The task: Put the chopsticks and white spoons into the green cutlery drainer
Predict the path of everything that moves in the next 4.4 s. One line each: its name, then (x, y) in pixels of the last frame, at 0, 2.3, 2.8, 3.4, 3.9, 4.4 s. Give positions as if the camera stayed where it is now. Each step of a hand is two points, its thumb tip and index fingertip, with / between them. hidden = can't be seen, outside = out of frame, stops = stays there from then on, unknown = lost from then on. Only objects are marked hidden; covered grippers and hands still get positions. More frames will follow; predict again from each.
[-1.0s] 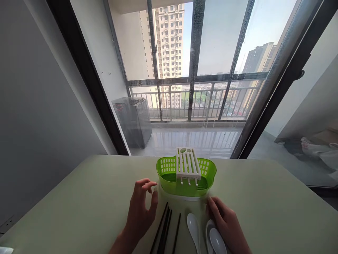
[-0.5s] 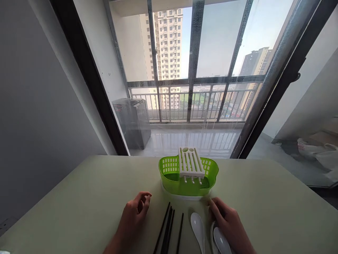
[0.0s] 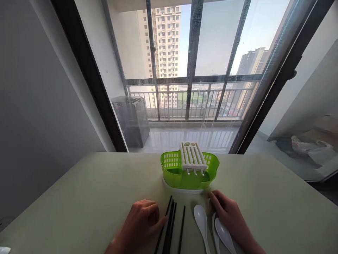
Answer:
pair of black chopsticks: (164, 224) (166, 223) (158, 211) (161, 203) (158, 208) (166, 205)
left hand: (163, 217)/(152, 224) (163, 231)/(162, 226) (142, 220)/(148, 227) (155, 213)/(162, 206) (158, 214)/(165, 215) (166, 218)/(170, 217)

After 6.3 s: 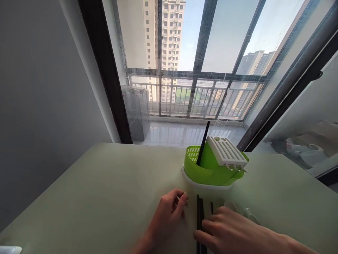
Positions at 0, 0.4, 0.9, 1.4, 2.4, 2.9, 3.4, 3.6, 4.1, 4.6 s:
pair of black chopsticks: (200, 223) (202, 222) (215, 226) (219, 215) (206, 215) (197, 215) (198, 210) (198, 204) (198, 196) (220, 129)
left hand: (187, 194)/(188, 206) (187, 195)/(188, 206) (188, 196)/(188, 207) (189, 195)/(189, 210) (202, 219)/(203, 219) (202, 222)/(203, 227) unknown
right hand: (205, 237)/(210, 245) outside (197, 253)/outside (203, 237)/(215, 250) (227, 218)/(222, 225) (216, 199)/(211, 214) (201, 188)/(201, 197) (192, 186)/(205, 200) (203, 182)/(207, 198) (228, 109)/(224, 125)

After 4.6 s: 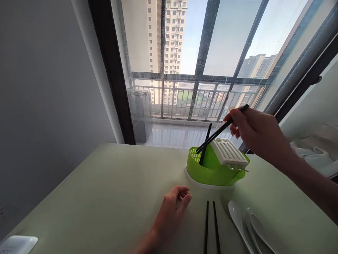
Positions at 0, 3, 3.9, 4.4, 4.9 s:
pair of black chopsticks: (222, 129) (205, 145) stops
pair of black chopsticks: (212, 228) (202, 210) (200, 206) (199, 202) (205, 172)
left hand: (190, 194)/(190, 192) (202, 214)/(206, 214) (201, 212)/(207, 216) (199, 208)/(203, 215) (190, 196)/(197, 196)

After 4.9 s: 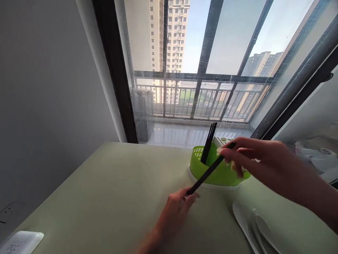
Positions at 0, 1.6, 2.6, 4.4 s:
pair of black chopsticks: (210, 171) (211, 144) stops
left hand: (194, 195)/(200, 195) (192, 190)/(197, 202) (192, 191)/(197, 205) (192, 192)/(199, 207)
right hand: (221, 151)/(226, 161) (254, 214)/(230, 196) unknown

